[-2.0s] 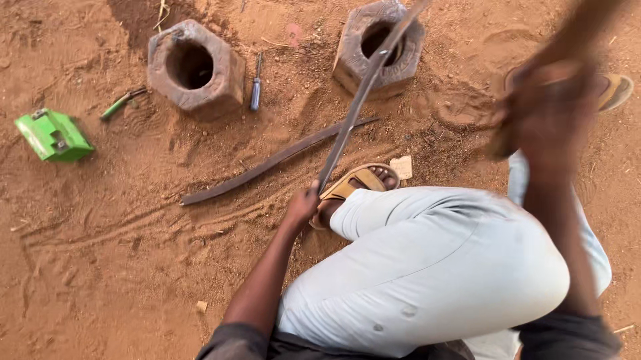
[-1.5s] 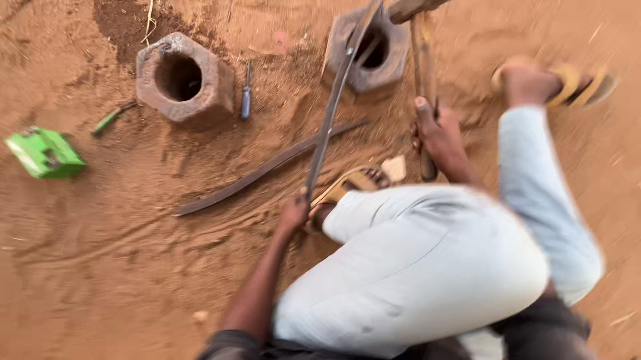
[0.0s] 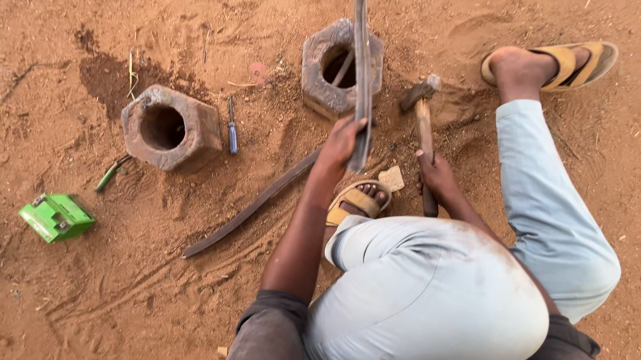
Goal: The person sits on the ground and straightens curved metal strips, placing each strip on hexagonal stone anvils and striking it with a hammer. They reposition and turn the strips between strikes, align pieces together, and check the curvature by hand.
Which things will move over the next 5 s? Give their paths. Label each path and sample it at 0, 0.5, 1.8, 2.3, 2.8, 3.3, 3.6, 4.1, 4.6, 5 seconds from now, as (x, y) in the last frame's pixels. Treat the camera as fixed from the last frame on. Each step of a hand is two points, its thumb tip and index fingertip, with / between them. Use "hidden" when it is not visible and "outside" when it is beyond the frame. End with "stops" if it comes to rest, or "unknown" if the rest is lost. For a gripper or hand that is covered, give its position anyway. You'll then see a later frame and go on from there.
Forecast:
wooden-handled hammer: (424, 128) (424, 129) (424, 132) (423, 129) (425, 129) (417, 126) (491, 33) (374, 70) (373, 53) (378, 60)
grey metal strip: (362, 75) (381, 39) (394, 47) (395, 39) (345, 73) (343, 77) (338, 102) (333, 109) (333, 122) (332, 120)
left hand: (363, 118)/(374, 129) (377, 46)/(400, 66) (396, 63)/(407, 74) (401, 60)/(399, 76) (330, 118)/(325, 122) (322, 151)/(320, 165) (313, 193)/(308, 209) (311, 197)/(309, 214) (311, 211)/(310, 220) (307, 219)/(307, 233)
right hand: (419, 154)/(419, 164) (420, 156)/(418, 165) (418, 157)/(418, 166) (418, 155)/(419, 165) (418, 156)/(421, 158) (417, 156)/(416, 158) (437, 97)/(447, 81) (382, 100)/(385, 103) (374, 81)/(378, 90) (379, 75)/(383, 80)

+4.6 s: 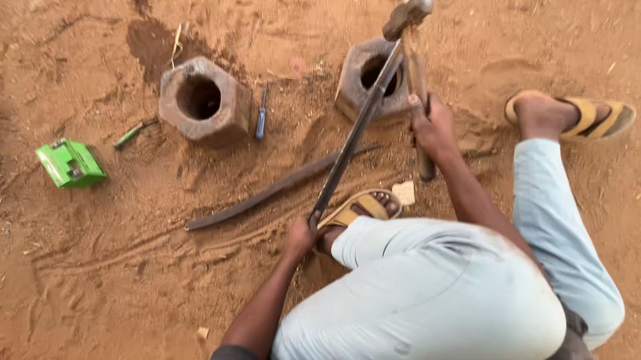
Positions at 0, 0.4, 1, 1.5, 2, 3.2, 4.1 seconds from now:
wooden-handled hammer: (415, 70) (416, 79) (465, 90) (436, 80) (521, 53) (408, 103) (431, 110)
grey metal strip: (358, 130) (355, 129) (354, 123) (357, 128) (347, 140) (369, 113) (371, 92)
left hand: (319, 211)/(315, 221) (312, 219)/(308, 233) (320, 213)/(321, 232) (322, 218)/(323, 238) (308, 231)/(307, 253) (349, 165)/(351, 190) (352, 144)/(354, 168)
right hand: (411, 97)/(411, 106) (414, 93)/(416, 99) (454, 137)/(458, 135) (426, 104)/(427, 109) (494, 69)/(488, 63) (412, 117)/(419, 117) (424, 149)/(423, 142)

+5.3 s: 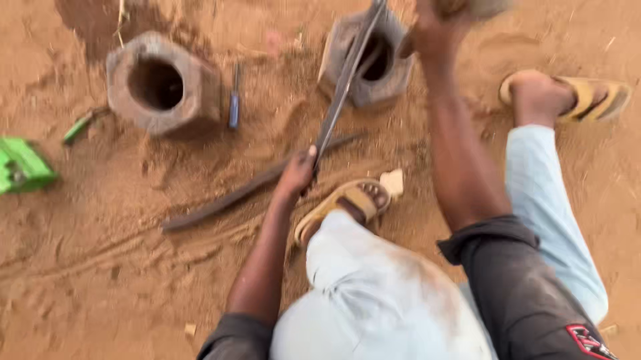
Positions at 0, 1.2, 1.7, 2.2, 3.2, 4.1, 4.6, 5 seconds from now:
wooden-handled hammer: (456, 12) hidden (516, 32) (426, 159) (457, 199) stops
grey metal strip: (343, 90) (348, 92) (350, 81) (390, 58) (415, 66) (360, 166) (361, 94) (365, 82)
left hand: (315, 151)/(316, 173) (322, 147)/(324, 171) (324, 151)/(325, 171) (387, 87)/(400, 102) (417, 124)/(410, 134) (272, 165)/(262, 167) (308, 194)/(313, 189) (345, 145)/(349, 156)
right hand: outside outside (474, 41)/(485, 40) (405, 166)/(407, 174) (417, 80)/(405, 93) (456, 178)/(452, 162) (396, 54)/(383, 35) (419, 166)/(439, 153)

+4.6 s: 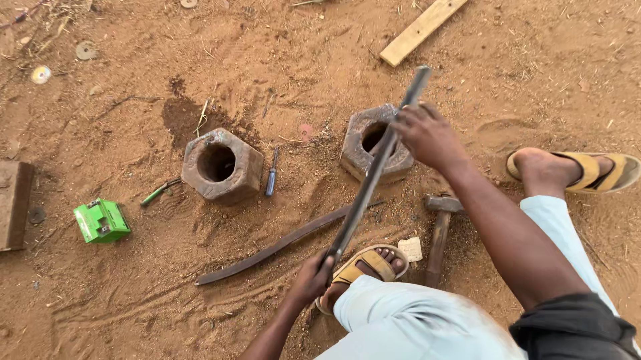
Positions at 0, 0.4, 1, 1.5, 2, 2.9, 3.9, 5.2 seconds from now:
wooden-handled hammer: (440, 235) (440, 235) (452, 243) (455, 240) (457, 242) (409, 179) (560, 103) (434, 178)
grey metal strip: (376, 170) (378, 160) (403, 135) (409, 137) (378, 162) (365, 174) (376, 155) (366, 172)
left hand: (331, 260)/(336, 257) (362, 213)/(368, 224) (397, 143)/(415, 154) (402, 140)/(429, 139) (362, 211)/(371, 220) (339, 231)/(348, 256) (349, 218)/(352, 244) (338, 242)/(340, 268)
right hand: (402, 138)/(389, 124) (441, 237)/(461, 225) (421, 248)/(425, 251) (426, 237)/(424, 243) (429, 241)/(429, 241) (433, 201)/(435, 193) (500, 112)/(505, 117) (448, 187)/(450, 196)

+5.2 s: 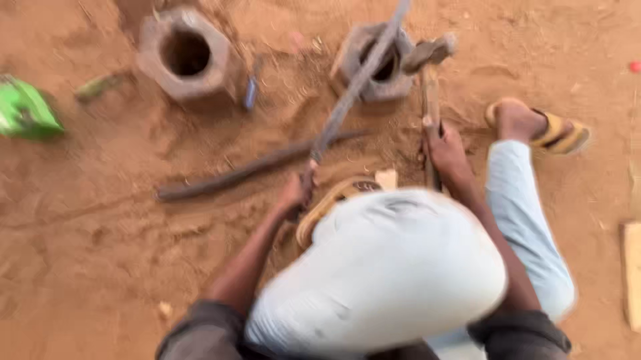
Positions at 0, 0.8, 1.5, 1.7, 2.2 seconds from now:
wooden-handled hammer: (431, 100) (421, 84) (413, 82) (457, 98) (427, 154)
grey metal strip: (351, 95) (345, 115) (342, 131) (359, 124) (366, 113)
left hand: (312, 165)/(311, 192) (308, 178)/(301, 206) (295, 205)/(290, 231) (305, 196)/(299, 224) (311, 190)/(297, 196)
right hand: (432, 119)/(430, 129) (421, 111)/(421, 125) (417, 98)/(416, 116) (457, 120)/(448, 133) (537, 88)/(521, 90)

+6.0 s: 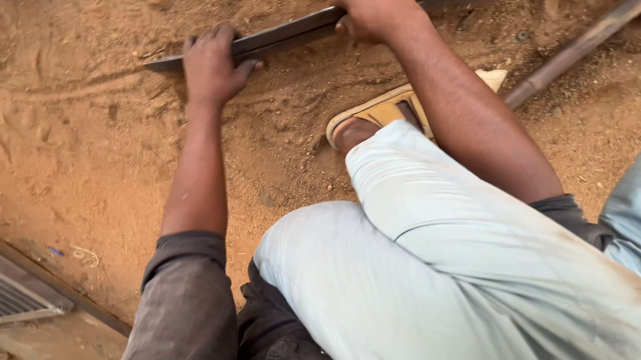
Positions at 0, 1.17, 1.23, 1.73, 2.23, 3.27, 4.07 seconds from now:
grey metal strip: (295, 30) (355, 47) (346, 47) (347, 47) (375, 48) (380, 54) (326, 62)
curved brownish metal strip: (301, 41) (352, 67) (343, 67) (346, 65) (371, 66) (369, 69) (298, 43)
left hand: (260, 64)/(237, 39) (319, 156)/(316, 145) (323, 159)/(322, 152) (271, 77)/(281, 82) (274, 80)/(275, 81) (265, 91)/(250, 62) (258, 129)/(243, 115)
right hand: (340, 29)/(344, 15) (393, 59)/(413, 38) (392, 59)/(406, 35) (394, 59)/(403, 30) (387, 61)/(401, 34) (377, 69)/(381, 43) (380, 20)/(370, 12)

